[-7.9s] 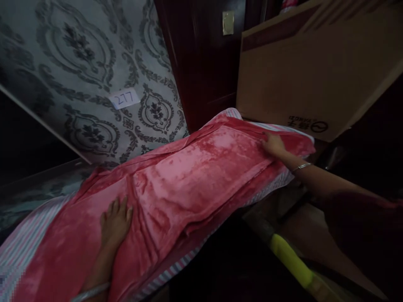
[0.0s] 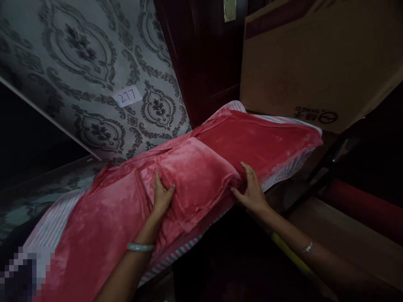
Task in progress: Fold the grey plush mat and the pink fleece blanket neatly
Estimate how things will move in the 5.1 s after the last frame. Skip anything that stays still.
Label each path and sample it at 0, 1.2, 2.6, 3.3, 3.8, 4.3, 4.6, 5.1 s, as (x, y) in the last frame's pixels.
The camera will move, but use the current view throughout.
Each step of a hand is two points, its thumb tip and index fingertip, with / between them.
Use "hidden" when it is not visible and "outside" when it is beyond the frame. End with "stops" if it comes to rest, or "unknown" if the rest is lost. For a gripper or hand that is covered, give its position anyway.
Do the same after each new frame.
pink fleece blanket: (167, 191) (170, 199) (174, 193) (171, 198) (169, 196) (168, 201) (164, 199) (164, 199)
right hand: (233, 186)/(240, 164) (243, 180)/(235, 165) (242, 184)/(231, 170) (244, 185)/(231, 170) (243, 185)/(230, 170) (242, 183)/(231, 172) (222, 171)/(214, 160) (210, 168)/(205, 162)

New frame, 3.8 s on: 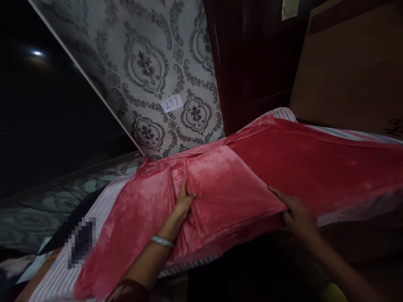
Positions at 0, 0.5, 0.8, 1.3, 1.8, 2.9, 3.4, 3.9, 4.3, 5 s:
right hand: (284, 210)/(268, 188) (284, 207)/(269, 191) (258, 188)/(249, 173) (243, 180)/(237, 172) (217, 163)/(218, 155) (206, 182)/(201, 174) (233, 168)/(233, 160) (225, 184)/(222, 173) (243, 193)/(242, 179) (212, 168)/(208, 159)

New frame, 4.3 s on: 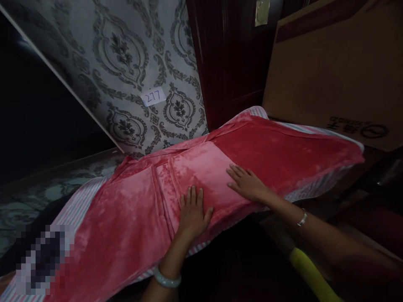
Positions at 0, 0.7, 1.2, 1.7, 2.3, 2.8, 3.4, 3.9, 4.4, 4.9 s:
left hand: (210, 206)/(200, 189) (183, 170)/(178, 161) unknown
right hand: (226, 183)/(225, 171) (197, 162)/(193, 154) (198, 154)/(198, 149) (205, 149)/(207, 143) (196, 181)/(191, 171) (225, 167)/(226, 158) (230, 196)/(225, 181) (246, 186)/(240, 172) (149, 231)/(145, 210) (150, 244)/(148, 221)

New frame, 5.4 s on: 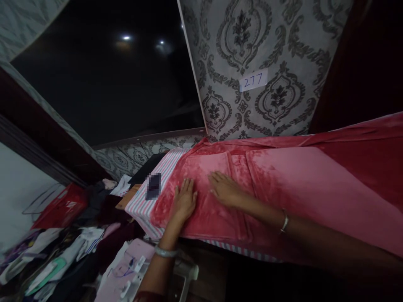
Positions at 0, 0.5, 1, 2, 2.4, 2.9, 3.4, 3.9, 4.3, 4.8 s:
right hand: (209, 190)/(206, 177) (208, 206)/(210, 188) (201, 176)/(198, 168) (204, 165)/(205, 159) (220, 162)/(224, 156) (202, 197)/(204, 180) (220, 227)/(219, 202) (260, 245)/(247, 219) (279, 237)/(268, 211) (275, 241)/(264, 216)

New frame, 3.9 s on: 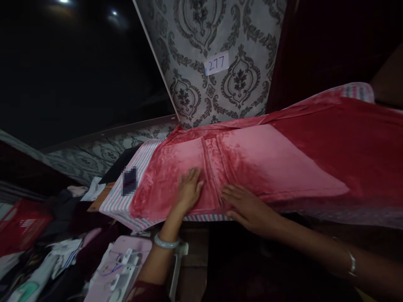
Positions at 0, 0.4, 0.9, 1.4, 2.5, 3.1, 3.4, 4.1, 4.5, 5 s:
pink fleece blanket: (220, 171) (220, 171) (220, 171) (220, 171) hidden (220, 173) (225, 174) (252, 169) (250, 168) (247, 165)
left hand: (201, 181)/(199, 170) (229, 194)/(227, 179) (224, 198)/(226, 186) (154, 202)/(152, 197) unknown
right hand: (226, 210)/(217, 193) (243, 202)/(234, 183) (240, 205)/(231, 188) (241, 206)/(231, 190) (195, 187)/(187, 171) (156, 153)/(168, 151) (157, 165)/(163, 160) (280, 127)/(280, 131) (276, 128)/(271, 118) (296, 139)/(287, 131)

